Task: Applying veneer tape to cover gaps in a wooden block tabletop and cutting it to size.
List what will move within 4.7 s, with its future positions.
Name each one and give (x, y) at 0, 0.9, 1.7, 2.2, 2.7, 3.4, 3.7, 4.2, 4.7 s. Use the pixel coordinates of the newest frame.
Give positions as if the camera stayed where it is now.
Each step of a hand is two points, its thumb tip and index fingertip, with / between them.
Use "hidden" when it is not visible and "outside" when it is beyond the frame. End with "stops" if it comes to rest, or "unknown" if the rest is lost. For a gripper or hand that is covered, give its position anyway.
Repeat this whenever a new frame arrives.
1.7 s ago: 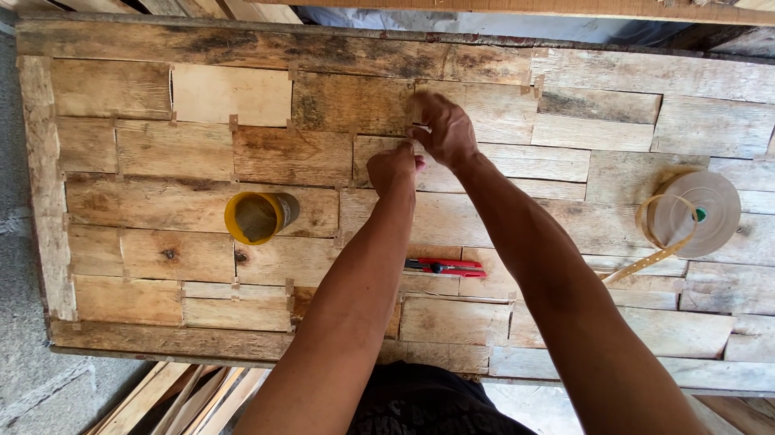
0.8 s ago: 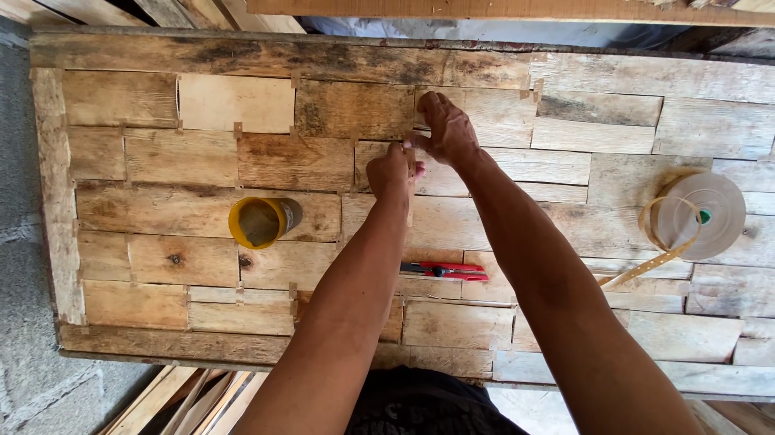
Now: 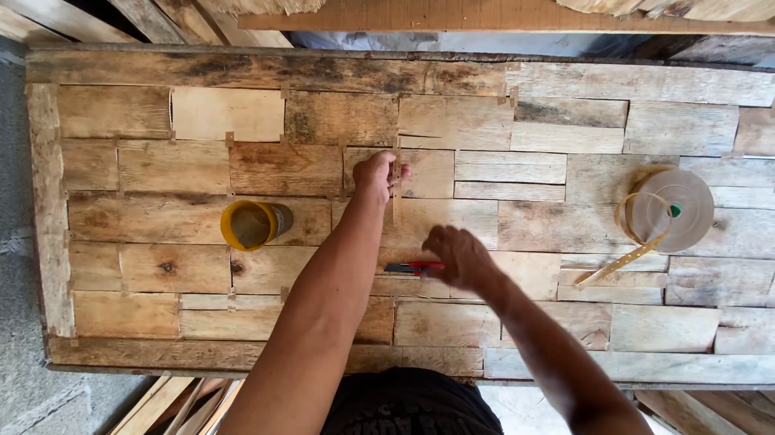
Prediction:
red utility knife: (419, 268) (437, 156) (427, 155) (428, 160) (408, 264) (392, 288) stops
short strip of veneer tape: (397, 191) (399, 193) (401, 194) (400, 197) (364, 240) (313, 324) (309, 310) (317, 344) (296, 406)
left hand: (393, 158)/(396, 160) (391, 157)/(396, 158) (391, 154)/(397, 154) (391, 155)/(397, 157) (331, 219)/(352, 211) (278, 321)/(299, 301) (261, 317)/(310, 289) (268, 362)/(324, 323) (198, 349)/(250, 297)
right hand: (419, 274)/(425, 248) (447, 166)/(451, 157) (434, 161)/(437, 155) (434, 165)/(432, 157) (420, 262)/(419, 254) (374, 209)/(375, 163) (348, 260)/(339, 252) (317, 345)/(313, 344) (315, 404)/(306, 416)

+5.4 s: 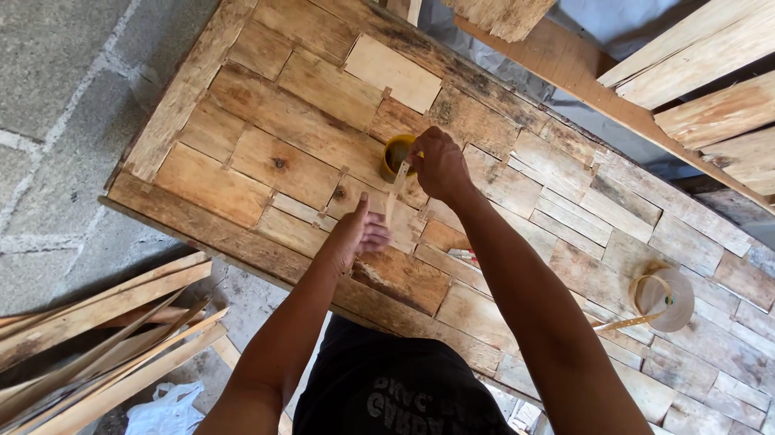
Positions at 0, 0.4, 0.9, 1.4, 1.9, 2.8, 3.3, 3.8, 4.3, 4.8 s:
short strip of veneer tape: (397, 188) (393, 185) (400, 179) (405, 174) (411, 168) (404, 178) (401, 184) (440, 211) (518, 201) (540, 189)
left hand: (361, 195)/(385, 223) (411, 163)/(397, 135) (411, 171)/(404, 137) (410, 173)/(403, 137) (412, 182)/(416, 182) (406, 183)/(409, 188) (401, 191)/(405, 199) (438, 220)/(440, 220) (519, 209)/(514, 215) (533, 205)/(518, 194)
right hand: (412, 158)/(413, 157) (409, 153)/(410, 153) (414, 138)/(414, 138) (478, 62)/(479, 71) (423, 156)/(424, 157) (427, 160)/(426, 132) (408, 158)/(435, 131) (486, 195)/(486, 187) (544, 190)/(554, 170) (564, 178)/(573, 166)

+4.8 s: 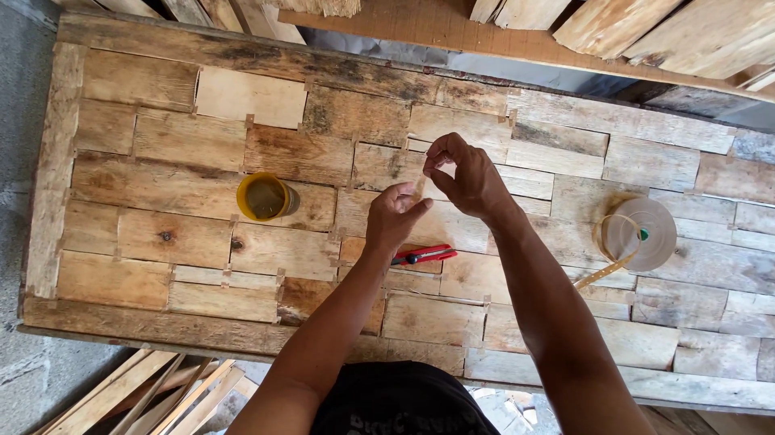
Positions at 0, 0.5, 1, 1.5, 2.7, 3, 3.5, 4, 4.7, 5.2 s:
red utility knife: (421, 255) (421, 255) (421, 255) (421, 255) (421, 255) (421, 255) (421, 255) (421, 255) (403, 263) (473, 159)
short strip of veneer tape: (421, 184) (425, 133) (420, 144) (421, 144) (420, 138) (416, 137) (410, 139) stops
left hand: (426, 198)/(415, 187) (425, 138)/(424, 140) (418, 113)/(420, 122) (413, 111)/(416, 122) (409, 113)/(413, 120) (403, 110)/(411, 118) (407, 120)/(410, 122) (407, 113)/(408, 117) stops
right hand: (430, 171)/(434, 155) (432, 118)/(437, 100) (423, 93)/(426, 78) (426, 93)/(426, 79) (419, 96)/(434, 83) (413, 104)/(430, 85) (418, 97)/(431, 74) (425, 95)/(430, 90) (422, 262)/(421, 253) (484, 164)/(490, 154)

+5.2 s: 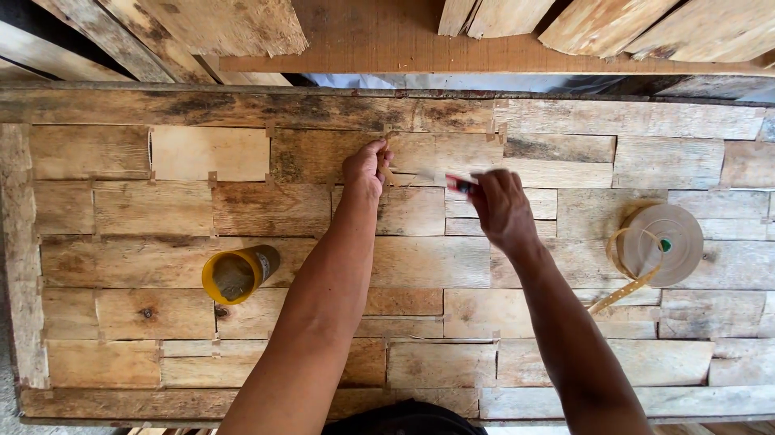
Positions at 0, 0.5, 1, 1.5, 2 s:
red utility knife: (458, 184) (419, 134) (420, 142) (417, 142) (415, 149)
right hand: (468, 192)/(474, 179) (430, 144)/(430, 133) (430, 150)/(430, 140) (422, 148)/(426, 142) (422, 159)/(426, 150)

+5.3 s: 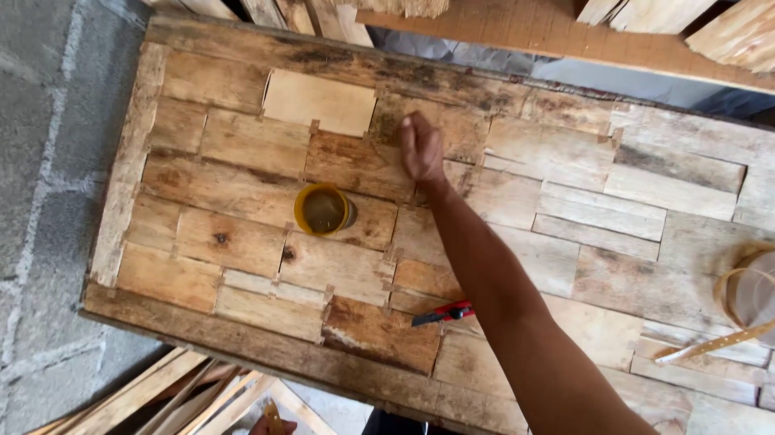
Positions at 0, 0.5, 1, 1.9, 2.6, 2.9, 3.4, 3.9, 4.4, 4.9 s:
red utility knife: (446, 313) (446, 313) (446, 313) (446, 313) (448, 328) (457, 329) (531, 309) (627, 318) (612, 316) (612, 316)
short strip of veneer tape: hidden (273, 431) outside outside (306, 428) (336, 431) (401, 402) (487, 375) (532, 361) (530, 354)
right hand: (407, 118)/(400, 136) (403, 181)/(397, 188) (371, 240)/(364, 248) (383, 210)/(405, 217) (446, 353)/(433, 333) (460, 345)/(452, 330) (542, 351)/(546, 340) (632, 352)/(656, 357) (556, 357)/(551, 349) (536, 351)/(538, 347)

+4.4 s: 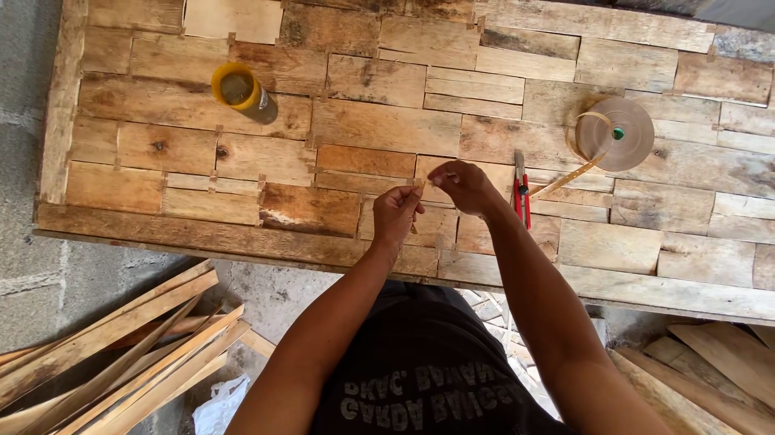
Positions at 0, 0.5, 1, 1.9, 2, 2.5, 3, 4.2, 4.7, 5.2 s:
red utility knife: (521, 191) (521, 191) (521, 191) (521, 191) (521, 191) (521, 191) (521, 191) (509, 199) (458, 176) (422, 166)
short strip of veneer tape: (419, 187) (419, 184) (412, 162) (412, 164) (411, 164) (408, 160) (406, 162) (406, 162) (407, 163) (401, 170)
left hand: (419, 190)/(422, 191) (419, 185)/(422, 186) (409, 152)/(411, 160) (406, 155)/(407, 163) (407, 156)/(408, 167) (405, 155)/(408, 167) (394, 147)/(406, 160) (403, 159)/(406, 165) stops
right hand: (436, 178)/(434, 176) (421, 178)/(425, 179) (409, 142)/(411, 142) (408, 142)/(411, 142) (409, 137)/(413, 138) (399, 142)/(418, 133) (409, 138)/(421, 124) (501, 190)/(530, 178) (461, 175)/(469, 167) (428, 161)/(432, 151)

